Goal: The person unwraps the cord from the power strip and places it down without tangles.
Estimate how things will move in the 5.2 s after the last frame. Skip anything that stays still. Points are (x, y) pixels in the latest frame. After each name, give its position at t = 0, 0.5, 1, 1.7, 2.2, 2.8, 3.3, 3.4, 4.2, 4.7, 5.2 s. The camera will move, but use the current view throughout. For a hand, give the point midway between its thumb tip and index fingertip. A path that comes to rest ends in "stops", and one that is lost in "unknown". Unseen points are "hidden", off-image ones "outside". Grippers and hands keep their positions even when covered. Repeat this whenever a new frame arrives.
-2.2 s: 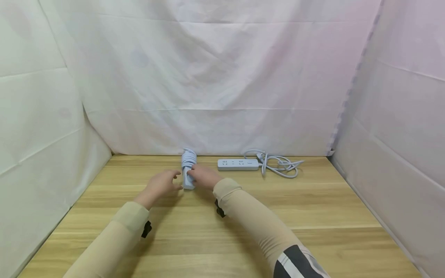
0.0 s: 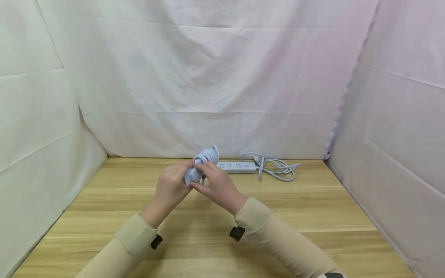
left hand: (194, 170) (197, 168) (200, 171) (200, 168) (201, 169) (201, 170) (202, 168) (203, 169) stops
right hand: (191, 177) (197, 175) (198, 178) (199, 175) (200, 176) (201, 177) (203, 176) (203, 176) (204, 180) stops

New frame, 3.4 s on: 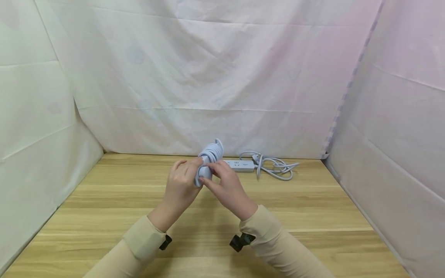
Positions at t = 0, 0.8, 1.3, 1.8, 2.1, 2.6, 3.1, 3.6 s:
white power strip with coiled cord: (208, 161) (208, 163) (209, 163) (208, 162) (206, 162) (199, 162) (193, 161) (194, 161)
left hand: (201, 167) (203, 170) (204, 171) (202, 170) (200, 169) (193, 169) (188, 167) (189, 166)
right hand: (201, 175) (203, 179) (203, 180) (203, 180) (205, 180) (212, 183) (226, 179) (232, 175)

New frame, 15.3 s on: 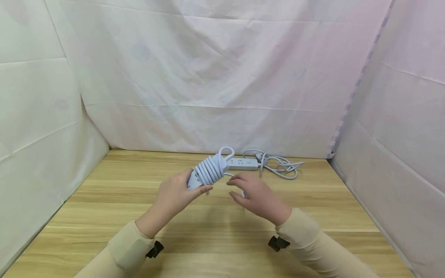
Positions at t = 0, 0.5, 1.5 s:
right hand: (229, 191) (208, 197) (217, 194)

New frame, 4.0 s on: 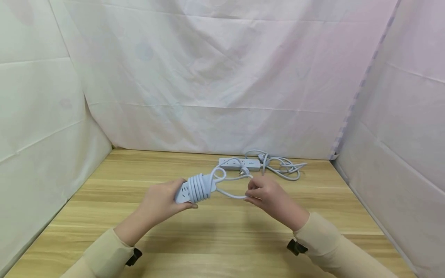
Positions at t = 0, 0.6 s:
right hand: (247, 200) (256, 208)

